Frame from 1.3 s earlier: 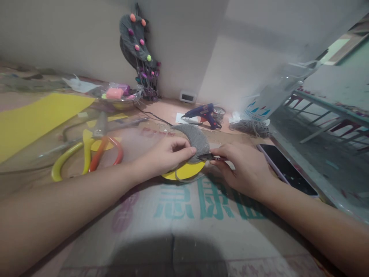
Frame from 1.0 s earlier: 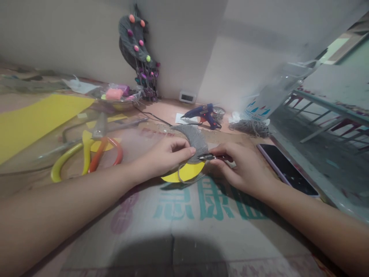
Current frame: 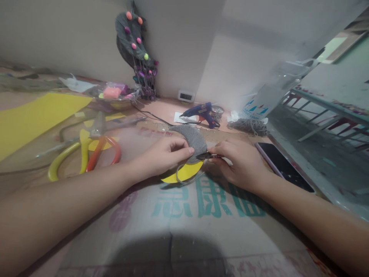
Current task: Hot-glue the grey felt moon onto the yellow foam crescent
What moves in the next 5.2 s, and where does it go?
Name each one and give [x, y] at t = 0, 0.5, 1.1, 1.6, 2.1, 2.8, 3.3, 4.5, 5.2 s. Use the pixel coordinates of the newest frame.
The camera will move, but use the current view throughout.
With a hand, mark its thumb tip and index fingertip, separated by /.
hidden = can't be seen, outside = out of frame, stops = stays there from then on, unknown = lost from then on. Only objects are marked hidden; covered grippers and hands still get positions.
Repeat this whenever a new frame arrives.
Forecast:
left hand: [195, 150]/[184, 160] [195, 151]/[183, 160] [195, 151]/[184, 160] [194, 151]/[183, 161] [195, 153]/[183, 161] [195, 151]/[184, 160] [197, 152]/[184, 161] [198, 150]/[185, 161] [199, 158]/[189, 164]
right hand: [212, 157]/[210, 156] [211, 158]/[208, 156] [210, 160]/[209, 158] [210, 160]/[209, 157] [208, 161]/[210, 160] [211, 157]/[213, 154] [210, 160]/[210, 157] [205, 154]/[206, 163] [201, 160]/[207, 165]

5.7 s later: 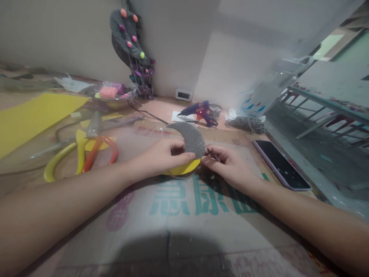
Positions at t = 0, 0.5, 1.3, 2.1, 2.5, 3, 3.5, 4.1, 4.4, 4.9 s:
right hand: [197, 161]/[203, 162] [198, 160]/[202, 161] [210, 162]/[205, 147] [210, 155]/[204, 151] [210, 155]/[204, 151] [208, 157]/[202, 152] [208, 157]/[203, 154] [208, 158]/[203, 153] [207, 158]/[203, 154] [197, 158]/[202, 163]

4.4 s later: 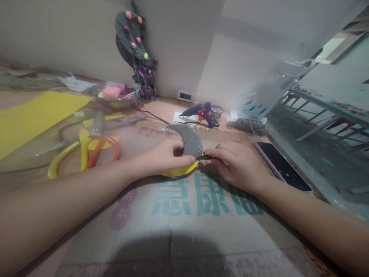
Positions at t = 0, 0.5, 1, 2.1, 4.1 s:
grey and yellow crescent moon: [190, 151] [191, 151] [192, 152] [189, 149] [188, 140]
left hand: [196, 159]/[198, 160] [199, 156]/[197, 160] [198, 152]/[184, 160] [196, 152]/[188, 158] [191, 132]/[184, 144]
right hand: [209, 159]/[205, 155] [200, 159]/[204, 164] [201, 159]/[206, 163] [213, 155]/[204, 150] unknown

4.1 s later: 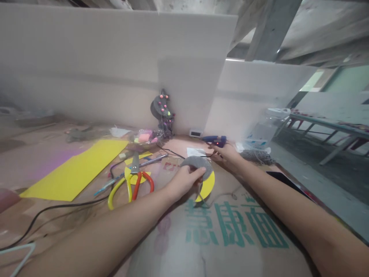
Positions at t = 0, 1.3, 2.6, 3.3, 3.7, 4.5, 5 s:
grey and yellow crescent moon: [206, 174] [199, 169] stops
left hand: [208, 168]/[203, 177] [198, 162]/[197, 169] [199, 163]/[198, 170] [199, 163]/[197, 172] [198, 162]/[198, 170] [199, 163]/[200, 167] [199, 163]/[200, 164]

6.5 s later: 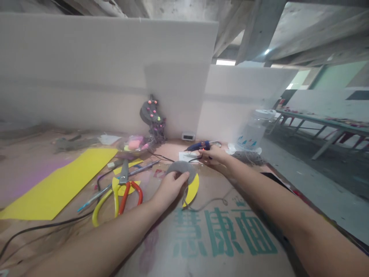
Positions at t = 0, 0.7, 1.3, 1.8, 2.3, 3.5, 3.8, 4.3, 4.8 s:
grey and yellow crescent moon: [192, 178] [192, 179] [190, 174] [191, 177] [192, 177] [195, 182] [193, 179] [196, 184] [196, 186]
left hand: [189, 171]/[190, 177] [190, 171]/[190, 176] [189, 170]/[190, 174] [189, 171]/[190, 175] [190, 173]/[189, 177] [193, 177]/[192, 181] [191, 175]/[190, 182] [194, 179]/[194, 186] [195, 181]/[191, 187]
right hand: [197, 151]/[201, 152] [208, 154]/[208, 147] [200, 201]/[200, 187] [204, 193]/[202, 198] [214, 170]/[211, 166] [205, 181]/[205, 184] [204, 185]/[204, 189] [207, 180]/[207, 183] [207, 178]/[207, 182]

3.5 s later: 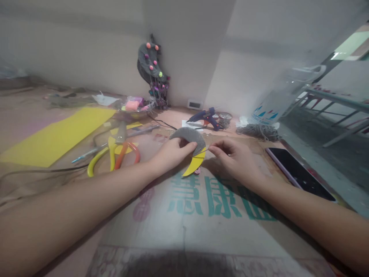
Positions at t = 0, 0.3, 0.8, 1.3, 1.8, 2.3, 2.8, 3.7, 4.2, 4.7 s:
left hand: [197, 143]/[195, 148] [195, 140]/[193, 149] [198, 145]/[197, 153] [198, 147]/[194, 154] [200, 148]/[195, 156] [200, 147]/[195, 154] [202, 146]/[197, 152] [200, 145]/[192, 157] [202, 144]/[195, 153] [204, 155]/[206, 153]
right hand: [210, 148]/[210, 152] [208, 152]/[208, 157] [212, 148]/[211, 152] [213, 146]/[212, 150] [213, 146]/[212, 150] [218, 143]/[213, 140] [214, 145]/[209, 149] [212, 147]/[210, 155] [215, 144]/[213, 151] [214, 147]/[213, 155]

